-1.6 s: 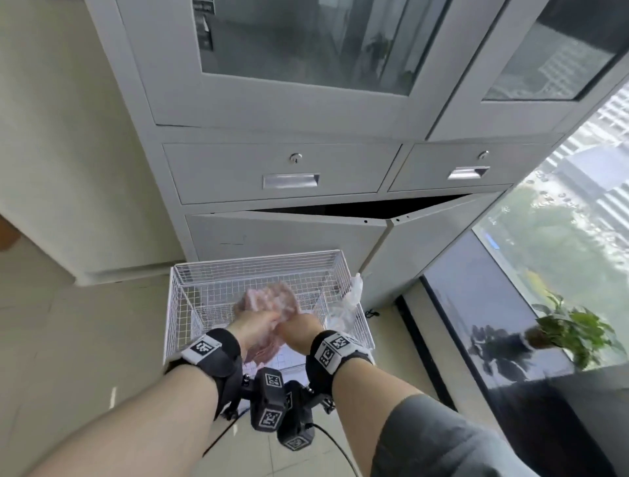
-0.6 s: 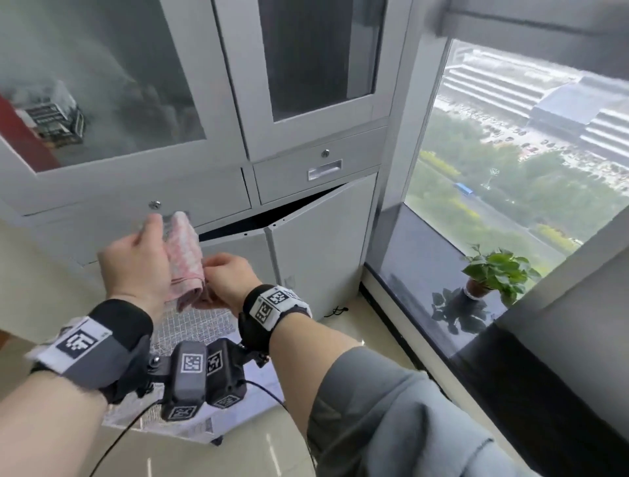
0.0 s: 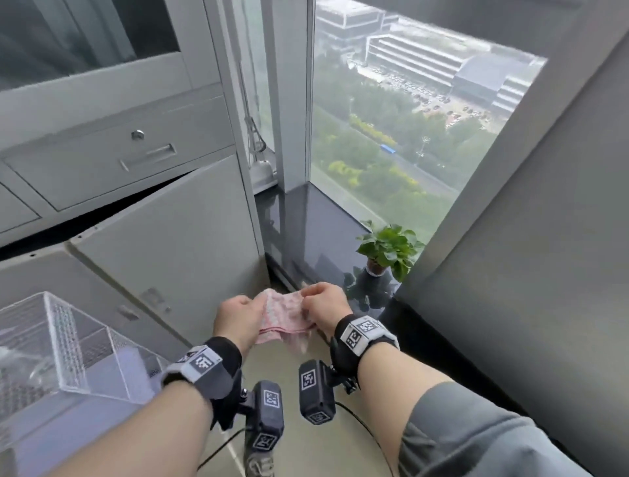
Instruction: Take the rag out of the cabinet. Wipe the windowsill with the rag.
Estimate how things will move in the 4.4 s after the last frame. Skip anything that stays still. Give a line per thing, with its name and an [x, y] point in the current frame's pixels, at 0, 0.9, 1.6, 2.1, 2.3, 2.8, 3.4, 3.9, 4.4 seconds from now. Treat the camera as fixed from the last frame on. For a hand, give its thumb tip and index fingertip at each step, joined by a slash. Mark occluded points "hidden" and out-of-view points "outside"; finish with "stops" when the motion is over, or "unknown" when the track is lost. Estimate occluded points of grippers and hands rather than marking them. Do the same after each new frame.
pink rag: [282, 317] [326, 279] [417, 349] [480, 401] [518, 423] outside outside outside outside
left hand: [267, 292]/[258, 313] [328, 304]/[329, 315] [430, 370]/[418, 338] [463, 414]/[480, 404] [505, 437]/[515, 436] outside outside outside outside
right hand: [307, 305]/[298, 297] [353, 288]/[349, 272] [428, 371]/[424, 347] [476, 429]/[480, 407] [503, 447]/[505, 428] outside/[572, 452] outside outside outside

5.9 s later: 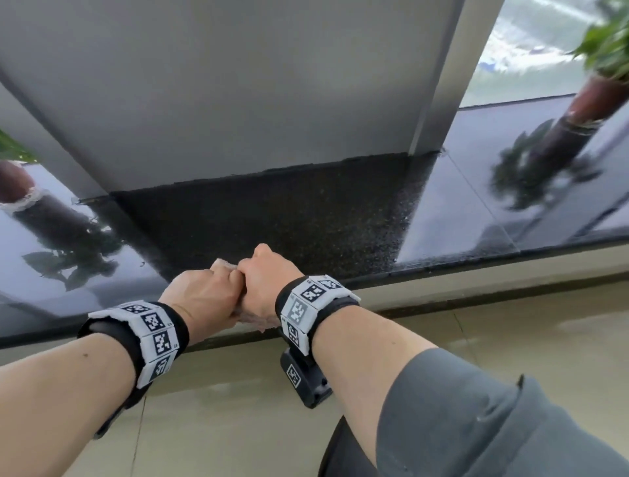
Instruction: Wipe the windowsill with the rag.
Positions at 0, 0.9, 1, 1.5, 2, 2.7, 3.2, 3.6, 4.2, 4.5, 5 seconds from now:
pink rag: [228, 268] [339, 190] [353, 176] [428, 107] [494, 89] [483, 70] [499, 42] [474, 22] [479, 2] [500, 6] [510, 11]
left hand: [247, 305]/[233, 274] [339, 220]/[336, 196] [358, 192]/[346, 176] [421, 133]/[416, 114] [490, 104]/[483, 92] [478, 87]/[474, 73] [485, 65]/[487, 47] [465, 40]/[475, 17] [475, 16]/outside [498, 16]/[498, 3] [511, 18]/[510, 7]
right hand: [240, 290]/[243, 280] [347, 187]/[352, 181] [361, 172]/[363, 176] [427, 107]/[425, 118] [487, 89]/[487, 97] [479, 69]/[485, 79] [492, 39]/[497, 51] [466, 30]/[477, 29] [476, 5]/[477, 16] [497, 6]/[500, 18] [507, 11]/[511, 21]

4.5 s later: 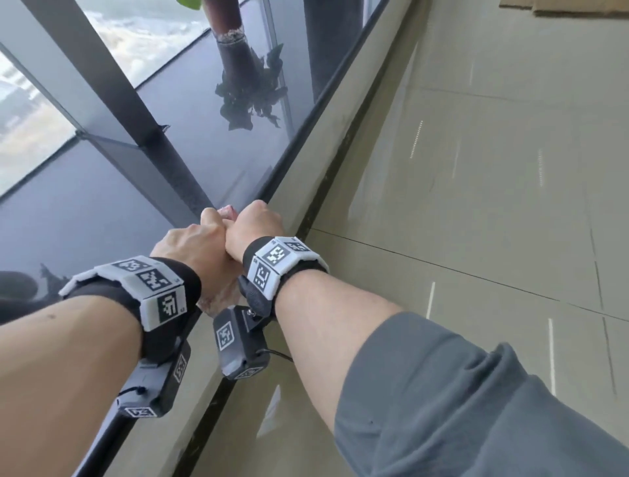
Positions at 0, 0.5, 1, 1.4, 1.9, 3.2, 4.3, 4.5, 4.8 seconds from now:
pink rag: [227, 214] [268, 175] [319, 112] [336, 53] outside outside outside outside outside
left hand: [220, 265]/[211, 235] [266, 209]/[257, 189] [321, 162]/[314, 129] [333, 107]/[333, 68] [354, 39]/outside outside outside outside outside
right hand: [222, 213]/[243, 220] [262, 175]/[280, 181] [316, 108]/[331, 117] [336, 52]/[351, 62] outside outside outside outside outside

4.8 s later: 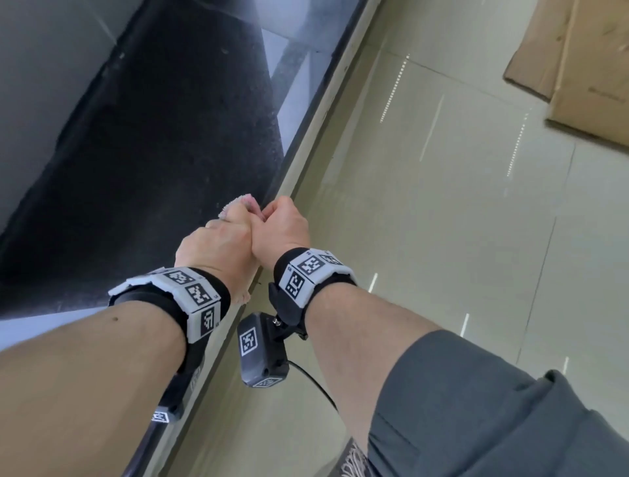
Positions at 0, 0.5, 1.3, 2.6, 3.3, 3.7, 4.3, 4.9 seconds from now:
pink rag: [246, 206] [279, 116] outside outside outside outside outside outside
left hand: [242, 282]/[229, 228] [277, 180]/[262, 135] [351, 14]/outside outside outside outside outside outside
right hand: [246, 203]/[261, 217] [280, 114]/[294, 125] outside outside outside outside outside outside

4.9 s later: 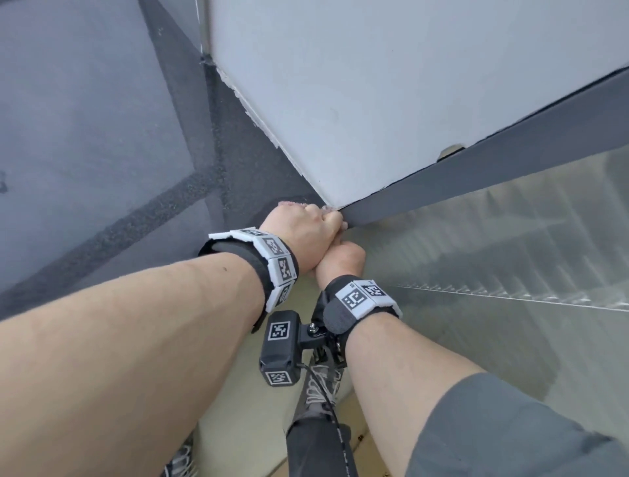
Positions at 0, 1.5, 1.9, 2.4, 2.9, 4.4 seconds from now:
pink rag: [313, 207] outside outside hidden hidden hidden
left hand: [341, 219]/[328, 214] outside outside unknown
right hand: [334, 229]/[320, 253] outside outside unknown

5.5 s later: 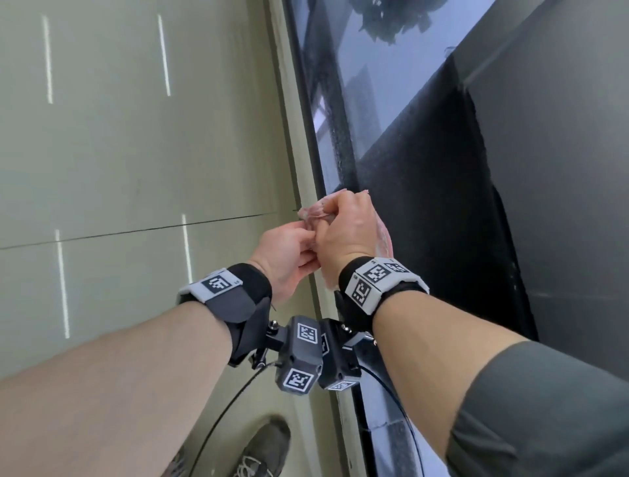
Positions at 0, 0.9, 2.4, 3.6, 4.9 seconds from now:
pink rag: [339, 216] outside outside outside outside
left hand: [321, 236]/[335, 223] [330, 21]/[339, 16] outside outside outside
right hand: [318, 210]/[319, 212] outside outside outside outside

